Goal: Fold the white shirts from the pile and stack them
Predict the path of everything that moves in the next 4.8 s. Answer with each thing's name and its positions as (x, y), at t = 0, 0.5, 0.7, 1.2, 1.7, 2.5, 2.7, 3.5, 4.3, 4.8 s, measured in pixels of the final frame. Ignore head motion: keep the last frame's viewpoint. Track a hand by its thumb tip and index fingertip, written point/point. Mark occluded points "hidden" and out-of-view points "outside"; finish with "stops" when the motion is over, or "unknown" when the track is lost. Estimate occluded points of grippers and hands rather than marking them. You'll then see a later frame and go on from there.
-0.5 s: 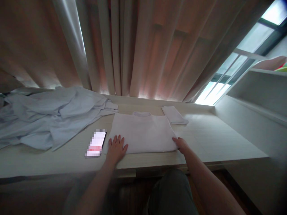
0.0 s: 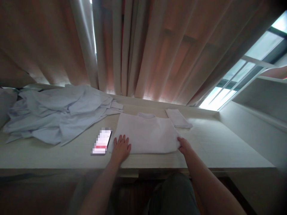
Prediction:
white shirt: (146, 134) (133, 130) (131, 131) (131, 132) (133, 133) (135, 136) (134, 138) (136, 139) (144, 136) (144, 136)
left hand: (130, 145)/(129, 139) (123, 141)/(124, 136) (116, 139)/(119, 134) (118, 144)/(119, 135) (117, 142)/(120, 136) (121, 150)/(122, 150) (120, 152)/(121, 151) (127, 169)/(128, 158) (130, 155)/(131, 148) (129, 158)/(129, 153)
right hand: (177, 137)/(174, 136) (133, 124)/(131, 120) (116, 136)/(115, 135) (138, 148)/(138, 137) (152, 149)/(145, 139) (154, 154)/(151, 142) (155, 155)/(150, 143) (157, 154)/(152, 144) (161, 157)/(155, 146) (160, 160)/(155, 149)

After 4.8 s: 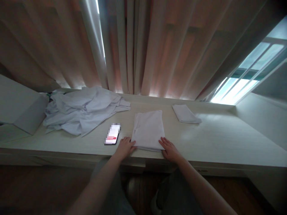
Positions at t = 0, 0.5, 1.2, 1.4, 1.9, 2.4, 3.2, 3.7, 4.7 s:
left hand: (136, 148)/(136, 144) (148, 140)/(146, 134) (147, 145)/(145, 138) (147, 140)/(144, 136) (147, 134)/(145, 127) (149, 124)/(148, 118) unknown
right hand: (164, 151)/(160, 142) (153, 140)/(153, 133) (153, 146)/(153, 137) (155, 140)/(155, 133) (153, 134)/(155, 127) (152, 124)/(154, 117) unknown

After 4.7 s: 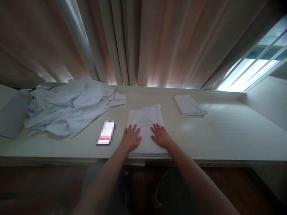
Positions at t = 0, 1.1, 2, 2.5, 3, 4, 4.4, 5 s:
white shirt: (146, 130) (147, 134) (146, 140) (147, 138) (145, 138) (147, 136) (147, 137) (146, 139)
right hand: (152, 137)/(151, 128) (152, 151)/(151, 139) (171, 152)/(161, 143) (167, 148)/(163, 147) (163, 139)/(163, 144) (162, 132)/(163, 133) (164, 134)/(166, 133) (152, 139)/(153, 128)

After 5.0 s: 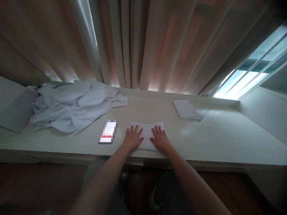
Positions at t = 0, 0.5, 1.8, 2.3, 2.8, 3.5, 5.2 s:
left hand: (143, 138)/(142, 129) (143, 141)/(142, 131) (140, 143)/(139, 133) unknown

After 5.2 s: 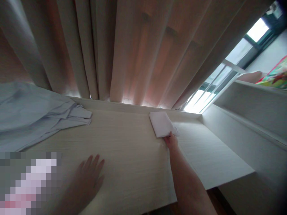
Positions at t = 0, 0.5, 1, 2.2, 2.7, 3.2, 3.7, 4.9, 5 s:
white shirt: hidden hidden hidden outside outside outside outside (125, 156) (125, 156)
left hand: (102, 176)/(104, 162) (102, 179)/(103, 163) (100, 184)/(101, 166) outside outside outside (50, 102)/(53, 92) (75, 167)/(86, 153) (74, 169)/(85, 154)

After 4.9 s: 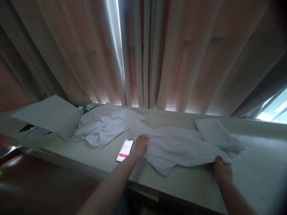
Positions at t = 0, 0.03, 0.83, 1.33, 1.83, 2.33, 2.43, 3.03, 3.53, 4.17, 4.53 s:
white shirt: (174, 147) (174, 148) (179, 151) (179, 156) (177, 165) (173, 166) stops
left hand: (146, 144)/(150, 139) (145, 145)/(149, 139) (156, 154)/(159, 153) (162, 166)/(162, 158) (159, 144)/(159, 143) (152, 139)/(153, 137) (155, 141)/(154, 140) (156, 147)/(155, 150) (153, 144)/(152, 147) (157, 151)/(160, 143) (157, 152)/(159, 149)
right hand: (216, 156)/(211, 155) (218, 157)/(214, 157) (163, 173)/(160, 161) (176, 160)/(173, 155) (186, 150)/(182, 148) (184, 151)/(187, 153) (185, 152)/(187, 155) (185, 146)/(184, 149) (188, 152)/(189, 154) (194, 161)/(189, 149) (193, 160)/(189, 154)

